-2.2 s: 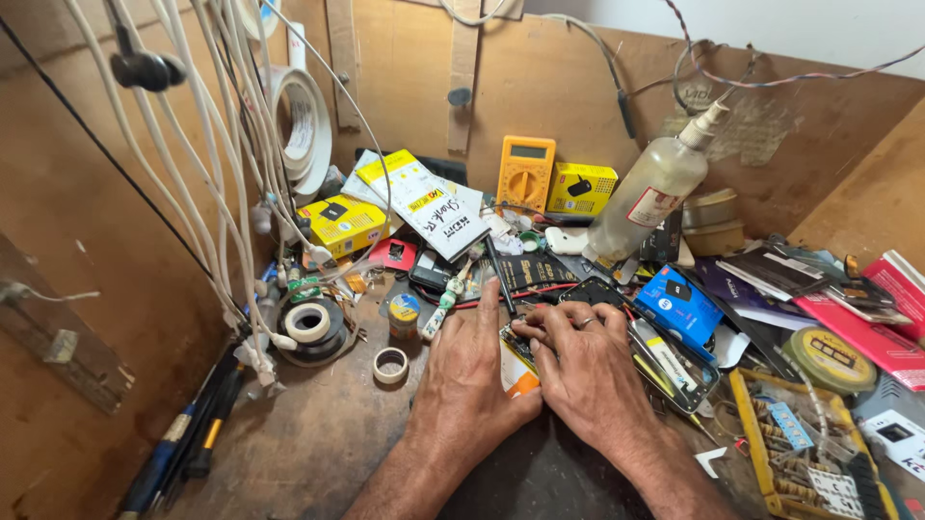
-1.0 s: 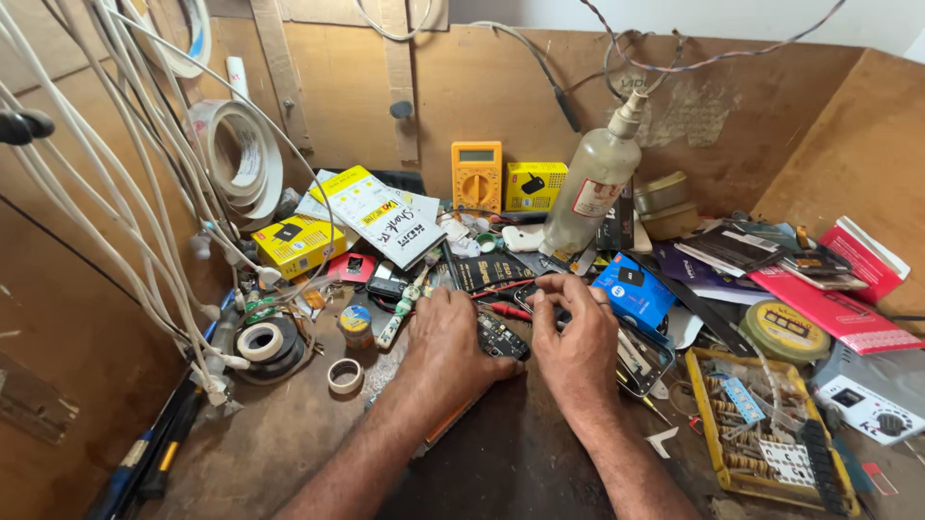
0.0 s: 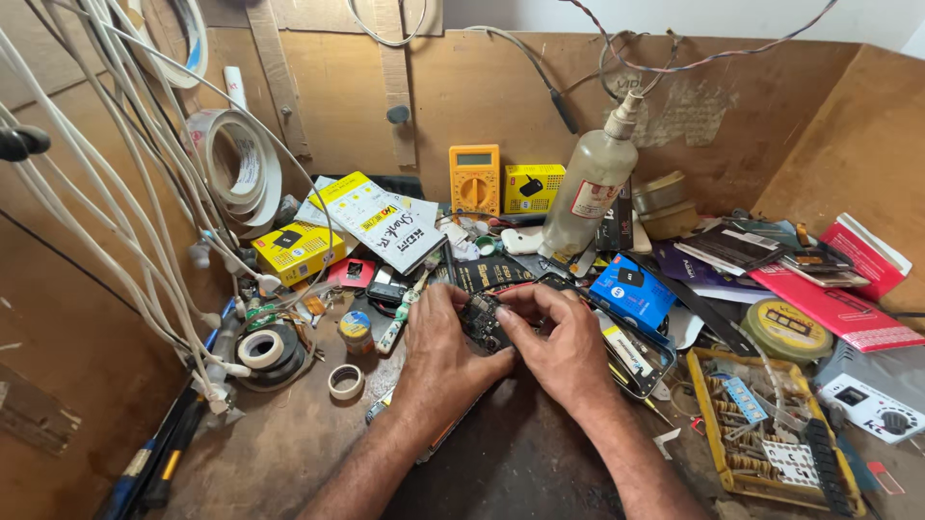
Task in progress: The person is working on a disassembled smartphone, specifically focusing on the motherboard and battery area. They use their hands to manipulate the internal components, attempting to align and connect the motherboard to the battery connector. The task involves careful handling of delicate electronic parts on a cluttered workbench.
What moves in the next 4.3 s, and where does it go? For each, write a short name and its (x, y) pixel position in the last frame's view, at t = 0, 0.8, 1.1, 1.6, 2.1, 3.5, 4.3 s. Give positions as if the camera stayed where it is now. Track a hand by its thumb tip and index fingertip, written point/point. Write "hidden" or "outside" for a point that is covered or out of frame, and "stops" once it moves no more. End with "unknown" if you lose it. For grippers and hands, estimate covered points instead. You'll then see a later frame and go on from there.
opened smartphone with orange and white battery: (448, 426) (463, 377) (460, 376) (458, 377) (457, 379) (469, 379) (472, 383)
left hand: (511, 349)/(461, 300) (491, 398)/(445, 310) (493, 398)/(445, 311) (493, 399)/(443, 311) (492, 398)/(442, 309) (496, 395)/(457, 306) (497, 401)/(490, 318)
right hand: (504, 316)/(506, 302) (516, 320)/(515, 299) (506, 323)/(503, 309) (506, 325)/(505, 319) (509, 325)/(513, 325) (523, 310)/(526, 314) (522, 308)/(525, 310)

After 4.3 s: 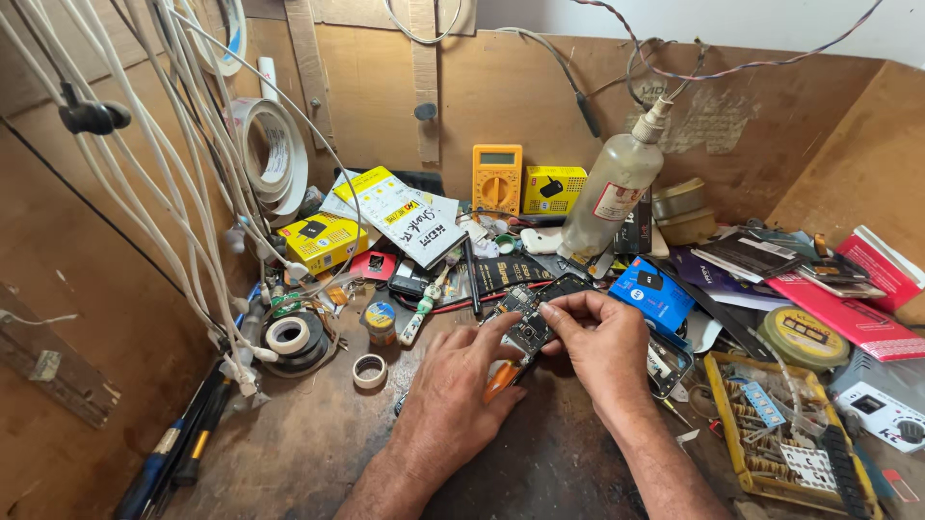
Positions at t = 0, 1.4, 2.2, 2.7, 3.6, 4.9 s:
opened smartphone with orange and white battery: (500, 377) (469, 386) (469, 386) (469, 386) (469, 386) (489, 371)
small black phone motherboard: (525, 321) (473, 286) (498, 303) (503, 304) (550, 290) (553, 284)
left hand: (519, 398)/(516, 315) (454, 292)/(451, 275) (471, 300)/(470, 280) (474, 303)/(473, 281) (494, 325)/(472, 283) (512, 384)/(453, 317)
right hand: (544, 308)/(547, 310) (563, 294)/(557, 295) (498, 339)/(525, 286) (500, 338)/(526, 287) (543, 315)/(581, 296) (540, 309)/(581, 288)

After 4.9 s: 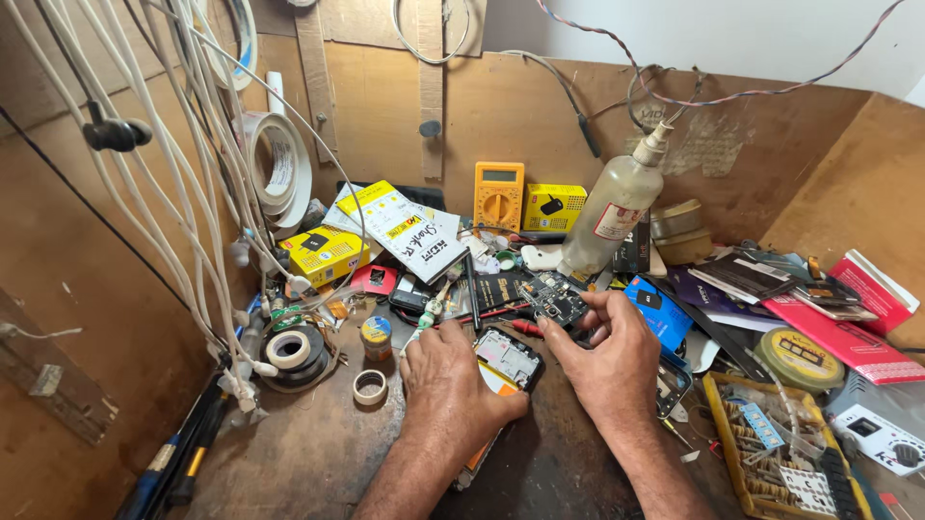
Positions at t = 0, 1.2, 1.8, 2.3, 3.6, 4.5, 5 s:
opened smartphone with orange and white battery: (497, 387) (469, 344) (495, 372) (489, 397) (481, 406) stops
small black phone motherboard: (556, 300) (514, 341) hidden hidden hidden hidden hidden
tiny phone component: hidden hidden hidden (602, 334) (535, 323) (527, 329) (527, 331)
left hand: (515, 399)/(457, 331) (470, 290)/(443, 275) (488, 328)/(462, 292) (498, 351)/(480, 303) (499, 357)/(488, 313) stops
right hand: (544, 325)/(584, 304) (511, 366)/(538, 339) (575, 312)/(576, 313) (601, 341)/(618, 352) (545, 331)/(547, 319) (537, 342)/(536, 325) (539, 345)/(535, 326)

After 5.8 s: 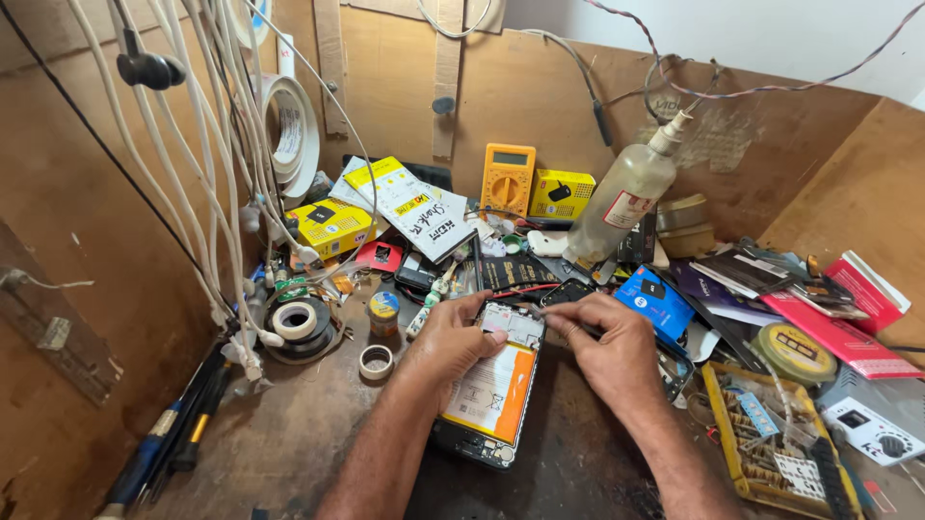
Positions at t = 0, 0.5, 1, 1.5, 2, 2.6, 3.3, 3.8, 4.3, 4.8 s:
tiny phone component: (539, 312) (581, 315) (530, 311) (526, 316) (530, 316) (536, 312) (566, 302) (609, 294) hidden hidden
left hand: (505, 337)/(498, 296) (511, 343)/(501, 294) (509, 348)/(503, 295) (512, 349)/(507, 295) (514, 350)/(513, 296) stops
right hand: (552, 323)/(550, 311) (582, 317)/(596, 316) (539, 320)/(542, 306) (536, 326)/(536, 314) (535, 318)/(540, 312) (541, 309)/(548, 312) (575, 300)/(570, 303) (614, 307)/(621, 308) (595, 296)/(602, 294) (588, 297)/(595, 297)

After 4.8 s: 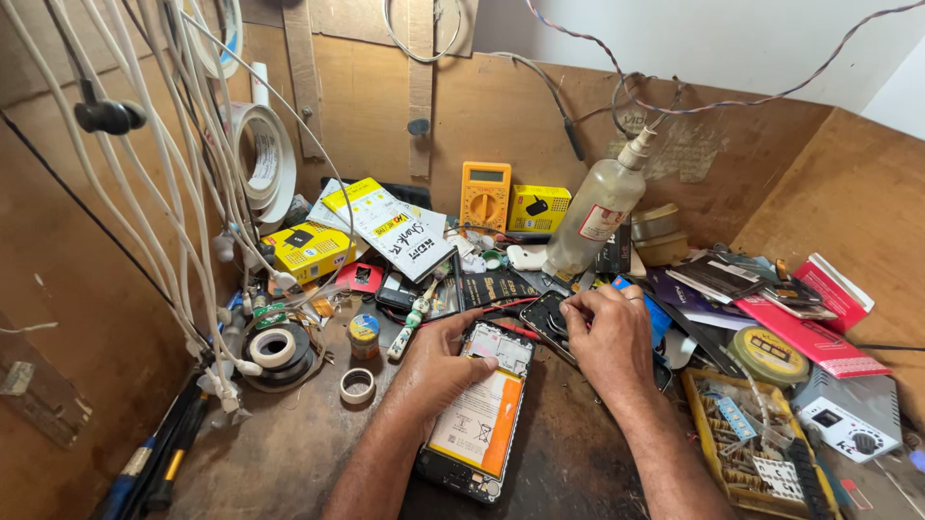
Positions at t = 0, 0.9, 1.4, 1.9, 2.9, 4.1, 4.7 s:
opened smartphone with orange and white battery: (477, 410) (479, 412) (479, 410) (478, 396) (461, 358) (475, 399) (474, 400)
small black phone motherboard: hidden hidden hidden hidden (522, 362) (535, 313) (509, 330)
left hand: (493, 366)/(492, 316) (495, 366)/(494, 315) (492, 368)/(488, 315) (480, 350)/(465, 300) (451, 311)/(445, 286) (470, 360)/(485, 323) (476, 359)/(489, 317)
right hand: (565, 309)/(572, 309) (628, 307)/(634, 308) (650, 294)/(655, 288) (560, 315)/(565, 310) (503, 379)/(520, 345) (564, 315)/(557, 297) (536, 325)/(530, 315)

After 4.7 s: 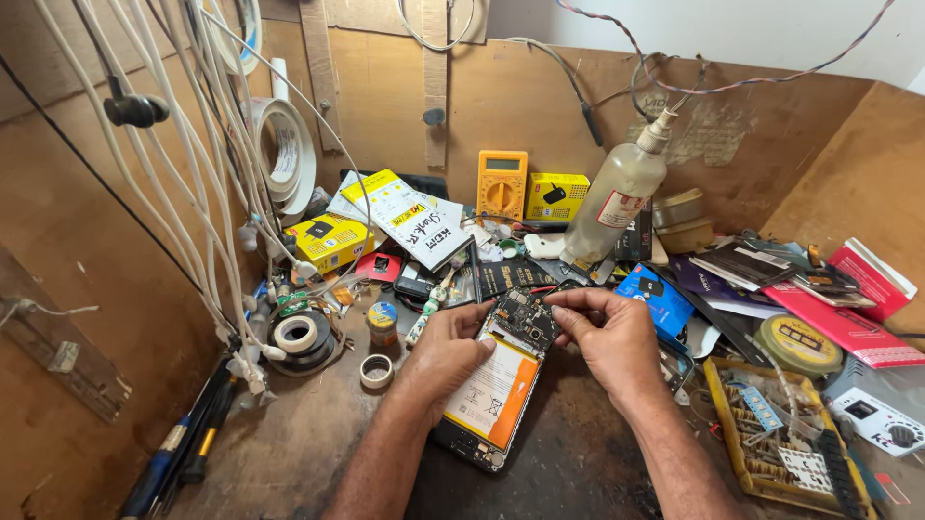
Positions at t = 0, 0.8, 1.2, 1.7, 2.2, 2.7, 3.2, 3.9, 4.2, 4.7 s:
small black phone motherboard: (528, 318) (522, 323) (523, 327) (533, 318) (526, 326) (542, 301) (530, 320) stops
right hand: (555, 313)/(548, 303) (549, 317)/(543, 306) (548, 316)/(541, 308) (563, 310)/(558, 298) (556, 318)/(550, 307) (573, 313)/(570, 303) (558, 323)/(557, 315) stops

